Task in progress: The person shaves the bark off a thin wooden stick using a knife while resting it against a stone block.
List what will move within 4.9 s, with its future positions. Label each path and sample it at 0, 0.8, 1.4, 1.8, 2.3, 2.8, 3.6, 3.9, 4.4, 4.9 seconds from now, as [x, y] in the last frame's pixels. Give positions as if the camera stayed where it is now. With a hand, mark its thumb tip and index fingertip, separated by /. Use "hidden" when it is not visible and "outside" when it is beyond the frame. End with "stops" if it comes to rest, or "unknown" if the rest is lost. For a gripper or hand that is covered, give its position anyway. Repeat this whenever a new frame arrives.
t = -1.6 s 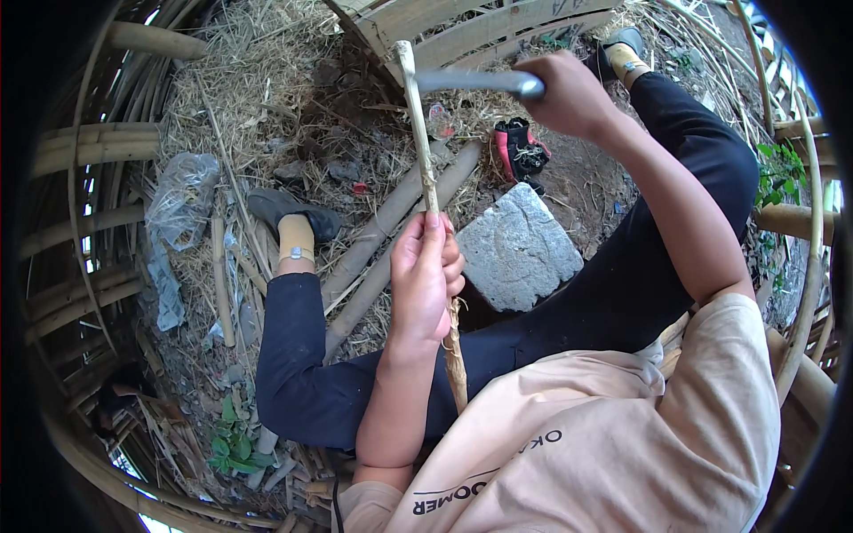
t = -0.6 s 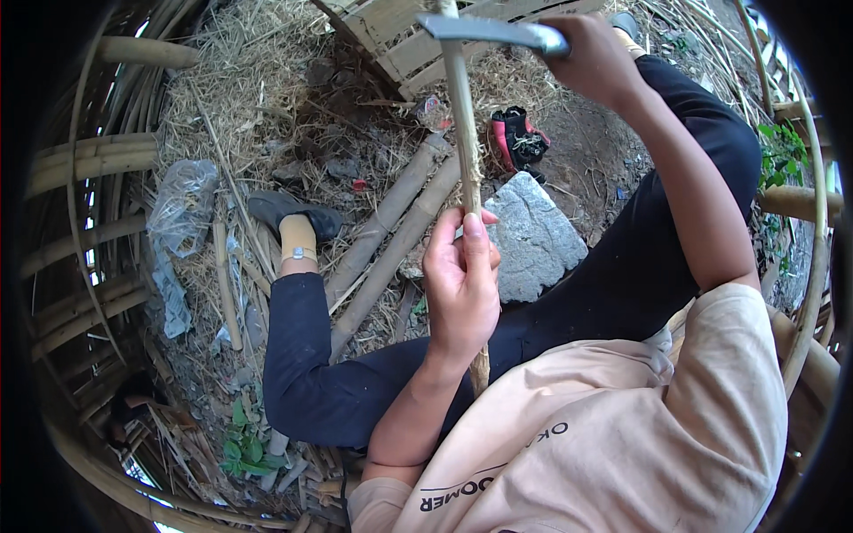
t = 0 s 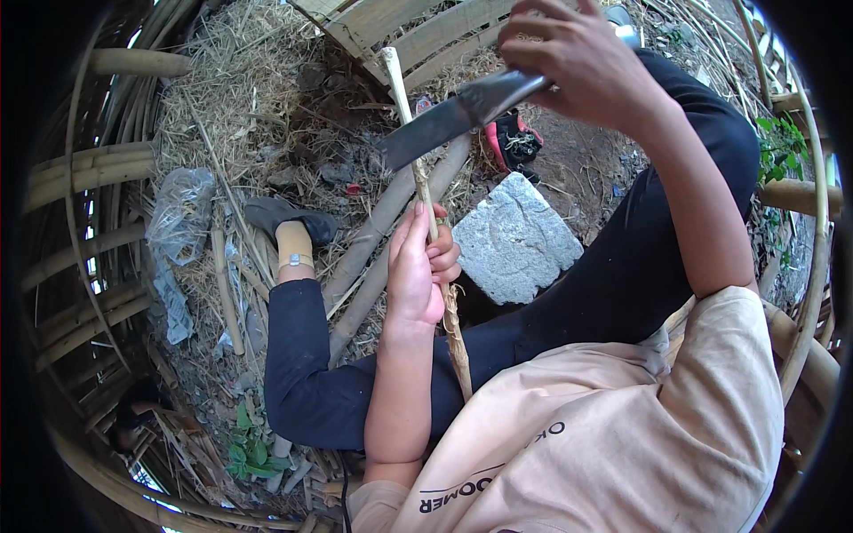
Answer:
thin wooden stick: [428, 207] [425, 203] [426, 205] [421, 206] [410, 204] [419, 205] [423, 200] [452, 195] [459, 187] [447, 192]
knife with steel handle: [496, 95] [550, 38] [527, 39] [479, 53] [455, 120] [458, 106] [464, 110] [491, 33] [488, 96] [476, 126]
left hand: [417, 207]/[441, 210] [416, 206]/[441, 211] [418, 206]/[439, 210] [412, 205]/[433, 213] [401, 205]/[422, 221] [414, 216]/[438, 235] [424, 212]/[447, 230] [449, 208]/[469, 230] [457, 196]/[479, 215] [444, 199]/[466, 216]
right hand: [519, 87]/[518, 66] [526, 26]/[504, 34] [502, 46]/[503, 56] [462, 96]/[499, 102] [478, 135]/[482, 120] [495, 102]/[491, 93] [499, 107]/[494, 97] [517, 50]/[506, 35] [514, 104]/[507, 91] [502, 133]/[508, 118]

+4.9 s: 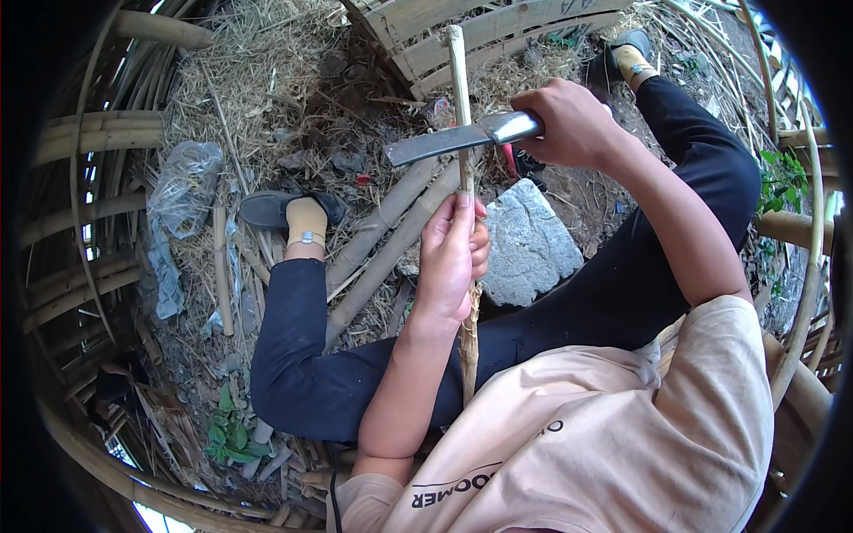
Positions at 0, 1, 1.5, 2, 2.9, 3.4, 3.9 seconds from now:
thin wooden stick: [467, 188] [452, 188] [448, 188] [456, 186] [471, 183] [462, 188] [465, 190]
knife with steel handle: [498, 129] [502, 110] [498, 95] [521, 82] [537, 42] [502, 108] [515, 51]
left hand: [463, 195]/[483, 213] [447, 195]/[465, 215] [444, 198]/[464, 222] [449, 200]/[469, 221] [467, 203]/[485, 225] [455, 203]/[473, 224] [464, 204]/[482, 227]
right hand: [523, 139]/[529, 126] [536, 118]/[526, 106] [535, 101]/[530, 87] [536, 96]/[532, 83] [559, 58]/[548, 40] [534, 111]/[525, 99] [548, 59]/[536, 36]

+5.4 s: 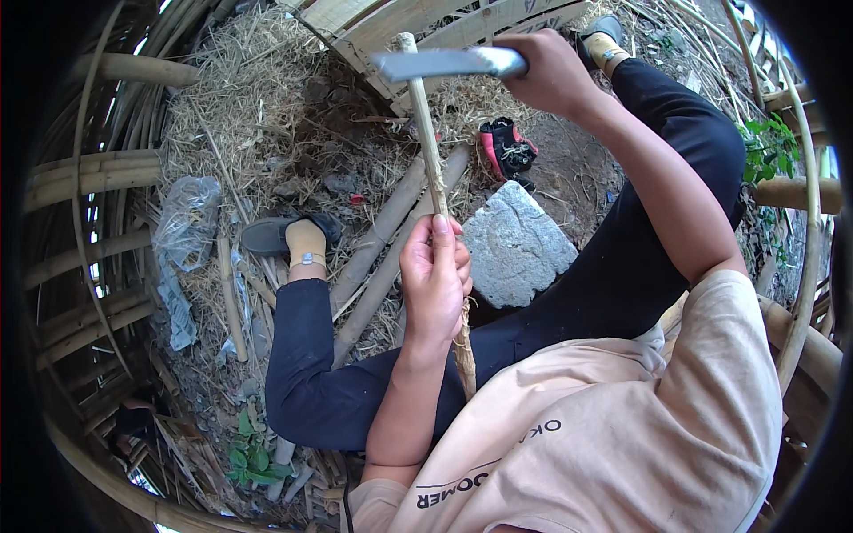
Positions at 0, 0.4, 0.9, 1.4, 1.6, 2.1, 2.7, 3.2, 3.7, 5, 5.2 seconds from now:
thin wooden stick: [440, 204] [449, 206] [437, 203] [439, 211] [449, 201] [457, 199] [510, 220] [503, 209] [519, 212] [447, 214] [431, 213]
knife with steel handle: [486, 61] [483, 64] [501, 42] [483, 74] [504, 46] [499, 62] [532, 67] [522, 62] [551, 57] [513, 60] [484, 95]
left hand: [440, 217]/[459, 233] [450, 219]/[467, 239] [437, 216]/[456, 232] [445, 221]/[458, 237] [451, 213]/[468, 231] [453, 207]/[472, 221] [511, 187]/[489, 168] [315, 222]/[314, 224] [358, 176]/[362, 171] [433, 199]/[452, 225] [419, 197]/[449, 203]
right hand: [506, 72]/[488, 55] [515, 71]/[506, 60] [498, 57]/[492, 39] [516, 83]/[504, 75] [528, 58]/[519, 39] [457, 93]/[461, 109] [501, 88]/[490, 99] [499, 83]/[480, 93] [519, 71]/[499, 80] [478, 87]/[486, 99] [469, 124]/[496, 122]

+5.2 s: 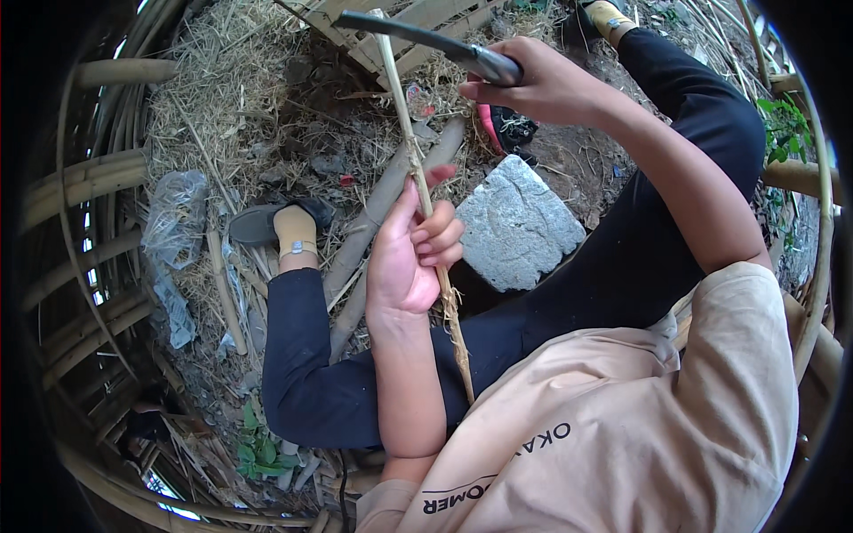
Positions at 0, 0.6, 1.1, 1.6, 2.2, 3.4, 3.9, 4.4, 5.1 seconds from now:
knife with steel handle: [480, 61] [481, 84] [466, 103] [464, 101] [496, 11] [455, 116] [481, 29] [465, 119] [494, 29]
left hand: [410, 178]/[444, 184] [388, 182]/[421, 198] [392, 184]/[424, 197] [405, 193]/[440, 212] [427, 194]/[457, 215] [404, 190]/[437, 214] [420, 191]/[449, 211] [405, 189]/[433, 208] [406, 188]/[439, 208]
right hand: [464, 93]/[494, 90] [483, 99]/[494, 80] [468, 122]/[492, 105] [490, 104]/[490, 95] [498, 18]/[509, 20] [486, 106]/[479, 97] [502, 45]/[505, 47] [496, 124]/[488, 110] [506, 45]/[505, 38]

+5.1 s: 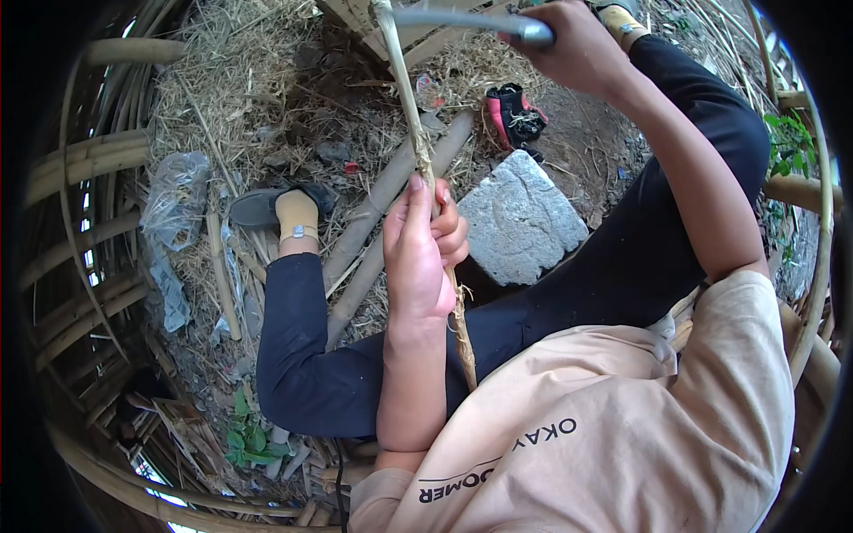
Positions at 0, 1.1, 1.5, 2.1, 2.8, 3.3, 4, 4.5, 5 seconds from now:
thin wooden stick: [426, 177] [433, 186] [458, 180] [451, 176] [459, 174] [466, 179] [447, 165] [455, 171] [441, 171]
knife with steel handle: [510, 25] [464, 88] [491, 28] [483, 52] outside [497, 36] outside [497, 30] [487, 55]
left hand: [416, 174]/[448, 196] [421, 176]/[447, 192] [451, 187]/[480, 206] [444, 182]/[473, 200] [457, 183]/[480, 205] [469, 186]/[489, 209] [450, 181]/[470, 198] [451, 181]/[477, 197] [441, 181]/[463, 199]
right hand: [521, 42]/[521, 35] [495, 84]/[489, 72] [517, 28]/[513, 20] [518, 67]/[517, 58] outside [525, 51]/[525, 41] [516, 10]/outside [519, 43]/[507, 30] [522, 60]/[511, 48]

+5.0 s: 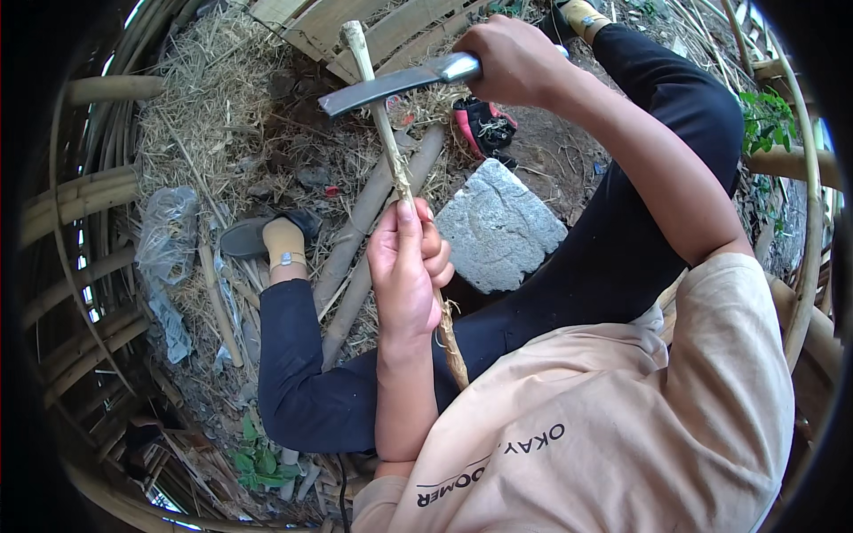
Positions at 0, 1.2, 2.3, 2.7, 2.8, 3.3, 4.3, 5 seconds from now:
knife with steel handle: [444, 69] [449, 31] [451, 53] [432, 64] [444, 95] [436, 66] [442, 64] [451, 63]
right hand: [479, 70]/[467, 59] [485, 46]/[479, 38] [482, 57]/[480, 52] [476, 72]/[472, 68] [478, 81]/[474, 76] [477, 76]/[474, 69] [473, 59]/[470, 56] [490, 63]/[481, 57]

